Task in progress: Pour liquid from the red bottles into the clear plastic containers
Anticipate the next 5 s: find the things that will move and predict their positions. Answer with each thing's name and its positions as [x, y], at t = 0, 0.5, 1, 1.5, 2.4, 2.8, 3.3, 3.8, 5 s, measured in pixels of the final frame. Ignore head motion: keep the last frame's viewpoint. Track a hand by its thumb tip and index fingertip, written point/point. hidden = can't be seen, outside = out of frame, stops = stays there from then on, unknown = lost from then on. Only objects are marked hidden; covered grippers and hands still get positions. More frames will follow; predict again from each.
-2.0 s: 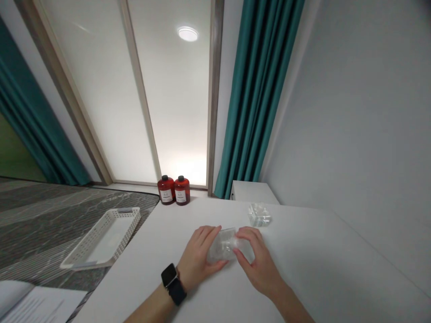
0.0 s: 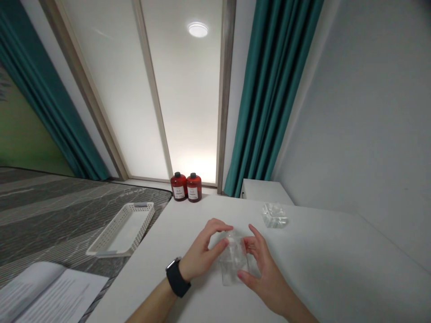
clear square plastic container: [234, 263] [233, 264] [231, 257] [233, 252] [236, 248] [238, 252] [235, 251] [238, 249] [242, 258]
translucent white pump top: [232, 237] [231, 234] [229, 237] [229, 236] [240, 231] [238, 227] [250, 245] [257, 236] [248, 240]
left hand: [227, 239]/[233, 231] [232, 248]/[233, 226] [230, 239]/[228, 225] [228, 240]/[229, 230] [233, 252]/[227, 218] [233, 244]/[234, 231] [240, 269]/[240, 235] [233, 259]/[233, 229] [237, 258]/[233, 228]
right hand: [240, 269]/[250, 229] [240, 267]/[247, 229] [240, 268]/[245, 231] [240, 263]/[248, 229] [243, 259]/[252, 226] [247, 251]/[246, 232] [247, 244]/[248, 246] [261, 240]/[254, 237] [252, 243]/[241, 237]

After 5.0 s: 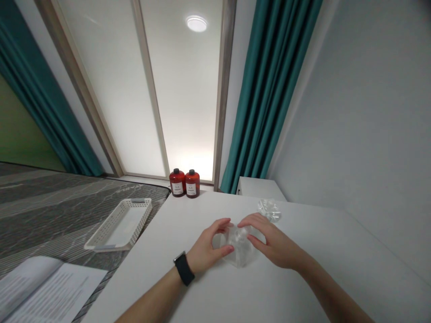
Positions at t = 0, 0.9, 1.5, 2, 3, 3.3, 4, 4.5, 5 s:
clear square plastic container: [239, 248] [238, 244] [238, 243] [238, 244] [237, 244] [237, 245] [228, 236] [227, 240] [227, 234]
translucent white pump top: [245, 231] [239, 223] [241, 234] [240, 234] [240, 233] [239, 234] [240, 233] [239, 235] [230, 216]
left hand: [234, 248]/[231, 221] [233, 245]/[229, 228] [234, 255]/[233, 232] [233, 257]/[231, 230] [233, 256]/[232, 230] [233, 256]/[233, 230] [233, 249]/[230, 222] [232, 252]/[228, 231] [220, 229]/[219, 219]
right hand: [248, 234]/[238, 229] [241, 227]/[232, 219] [244, 220]/[239, 223] [248, 223]/[240, 216] [240, 239]/[235, 219] [249, 240]/[231, 237] [240, 240]/[237, 233] [237, 241]/[235, 236] [238, 240]/[240, 212]

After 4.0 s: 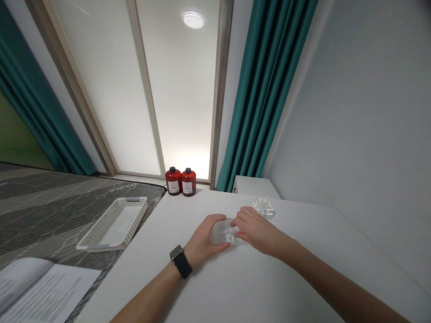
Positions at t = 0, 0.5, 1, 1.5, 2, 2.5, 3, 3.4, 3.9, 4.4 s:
clear square plastic container: [224, 233] [222, 237] [222, 231] [228, 228] [192, 212] [170, 203] stops
translucent white pump top: [235, 230] [234, 232] [226, 213] [226, 215] [190, 201] [166, 194] stops
red bottle with white label: [189, 183] [189, 183] [189, 183] [189, 183] [189, 183] [189, 183] [189, 183] [189, 183] [198, 191] [236, 233]
black bottle cap: [188, 170] [188, 170] [188, 170] [188, 170] [188, 170] [188, 170] [188, 170] [188, 170] [201, 176] [241, 210]
left hand: [228, 245]/[226, 219] [228, 248]/[224, 228] [216, 225]/[215, 216] [224, 237]/[219, 217] [187, 215]/[187, 199] [164, 206]/[161, 192] [191, 211]/[197, 207] [184, 216]/[184, 214] [186, 214]/[188, 209] [227, 246]/[227, 214]
right hand: [236, 236]/[233, 230] [233, 238]/[231, 232] [233, 236]/[236, 210] [230, 238]/[238, 215] [234, 243]/[231, 223] [233, 245]/[229, 227] [225, 242]/[216, 234] [191, 189]/[195, 175] [196, 189]/[205, 174] [236, 232]/[242, 211]

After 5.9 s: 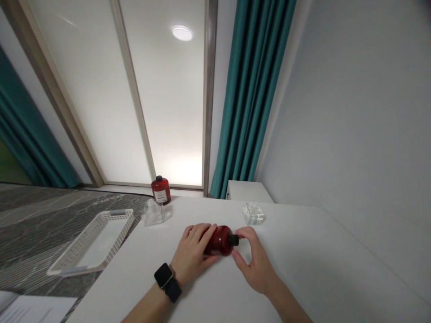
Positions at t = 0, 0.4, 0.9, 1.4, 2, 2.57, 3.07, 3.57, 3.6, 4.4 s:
red bottle with white label: [218, 240] [219, 242] [220, 244] [221, 244] [206, 229] [183, 219] [205, 233] stops
black bottle cap: [234, 240] [236, 242] [237, 243] [240, 242] [244, 236] [228, 251] [233, 249] stops
left hand: [217, 252]/[218, 227] [218, 254]/[219, 228] [219, 254]/[221, 229] [221, 256]/[222, 229] [207, 239]/[203, 214] [188, 218]/[183, 207] [212, 248]/[204, 216] [193, 229]/[190, 211] [193, 230]/[191, 212] [204, 236]/[207, 228]
right hand: [238, 248]/[235, 237] [239, 246]/[236, 237] [242, 247]/[237, 238] [240, 244]/[241, 231] [246, 241]/[239, 236] [233, 255]/[231, 254] [235, 254]/[229, 239] [249, 232]/[247, 223] [251, 229]/[251, 220] unknown

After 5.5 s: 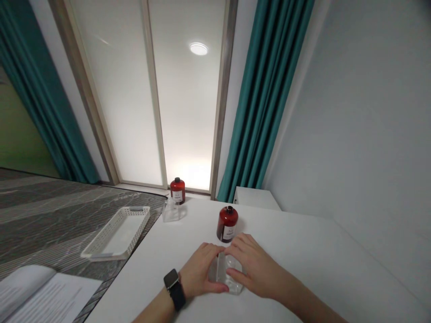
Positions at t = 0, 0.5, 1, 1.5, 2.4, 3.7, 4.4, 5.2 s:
black bottle cap: [243, 249] [243, 249] [243, 249] [243, 249] [243, 249] [243, 249] [243, 249] [257, 230]
left hand: [228, 294]/[228, 254] [227, 292]/[228, 256] [228, 291]/[226, 254] [227, 292]/[227, 254] [226, 291]/[225, 256] [225, 285]/[226, 253] [225, 286]/[226, 253] [222, 283]/[226, 254]
right hand: [229, 271]/[224, 259] [233, 270]/[225, 269] [229, 256]/[225, 250] [240, 259]/[225, 241] [229, 268]/[220, 256] [233, 266]/[234, 237] [253, 255]/[245, 232] [259, 234]/[255, 221]

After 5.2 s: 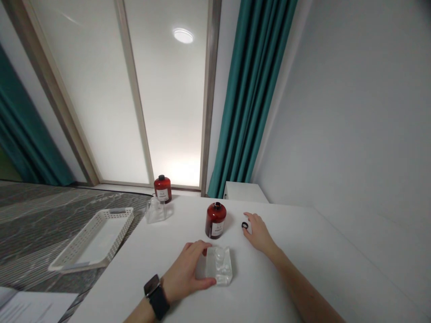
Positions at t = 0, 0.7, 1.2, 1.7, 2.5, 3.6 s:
translucent white pump top: [220, 255] [223, 251] [241, 242] [241, 246] [242, 250] [263, 237]
right hand: [248, 229]/[243, 216] [223, 258]/[218, 254] [239, 243]/[235, 243] [240, 247]/[237, 246] [242, 246]/[240, 247] [260, 238]/[262, 237]

